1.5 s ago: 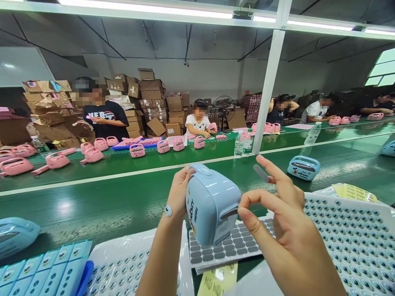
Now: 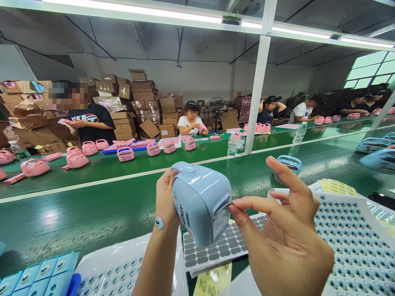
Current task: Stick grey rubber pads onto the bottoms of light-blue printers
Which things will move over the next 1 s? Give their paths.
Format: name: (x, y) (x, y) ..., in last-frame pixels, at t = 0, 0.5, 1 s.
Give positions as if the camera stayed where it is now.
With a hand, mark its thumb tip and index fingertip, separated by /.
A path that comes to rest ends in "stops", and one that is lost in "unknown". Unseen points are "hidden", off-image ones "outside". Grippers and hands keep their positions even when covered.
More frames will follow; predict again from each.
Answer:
grey rubber pad: (226, 206) (236, 212) (234, 214)
right hand: (238, 199)/(229, 208) (252, 205)/(247, 218) (253, 200)/(245, 215)

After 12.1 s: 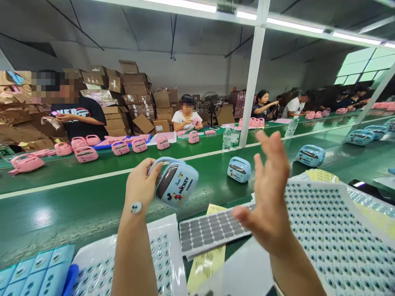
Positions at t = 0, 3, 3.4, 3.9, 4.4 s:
light-blue mini printer: (176, 182) (125, 195) stops
light-blue mini printer: (239, 169) hidden (198, 205) (203, 209) (203, 213)
grey rubber pad: hidden (248, 195) (223, 211) (229, 218) (228, 220)
grey rubber pad: hidden hidden (245, 234) (251, 242) (251, 243)
right hand: (234, 214)/(276, 137) (248, 189)/(248, 205) (229, 201)/(236, 216) (238, 202)/(243, 222) (236, 204)/(239, 222)

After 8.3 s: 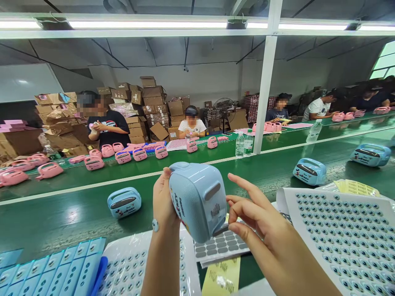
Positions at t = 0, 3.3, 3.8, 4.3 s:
light-blue mini printer: (197, 201) (188, 212) (197, 197) (165, 194)
grey rubber pad: (212, 192) (184, 190) (212, 184) hidden
grey rubber pad: (220, 230) (196, 249) (214, 215) hidden
right hand: (237, 216)/(236, 235) (209, 239)/(210, 176) (221, 206)/(217, 179) outside/(328, 212)

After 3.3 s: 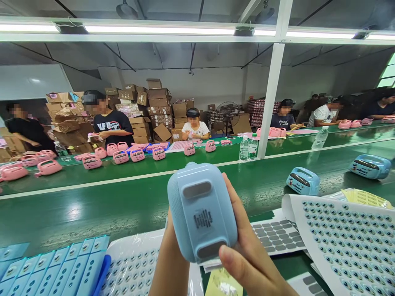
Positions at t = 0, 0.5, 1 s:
light-blue mini printer: (202, 212) (205, 199) (170, 194)
grey rubber pad: (197, 190) (221, 186) hidden
grey rubber pad: (211, 249) (222, 218) hidden
right hand: (225, 239)/(222, 178) (230, 209)/(226, 181) outside/(351, 218)

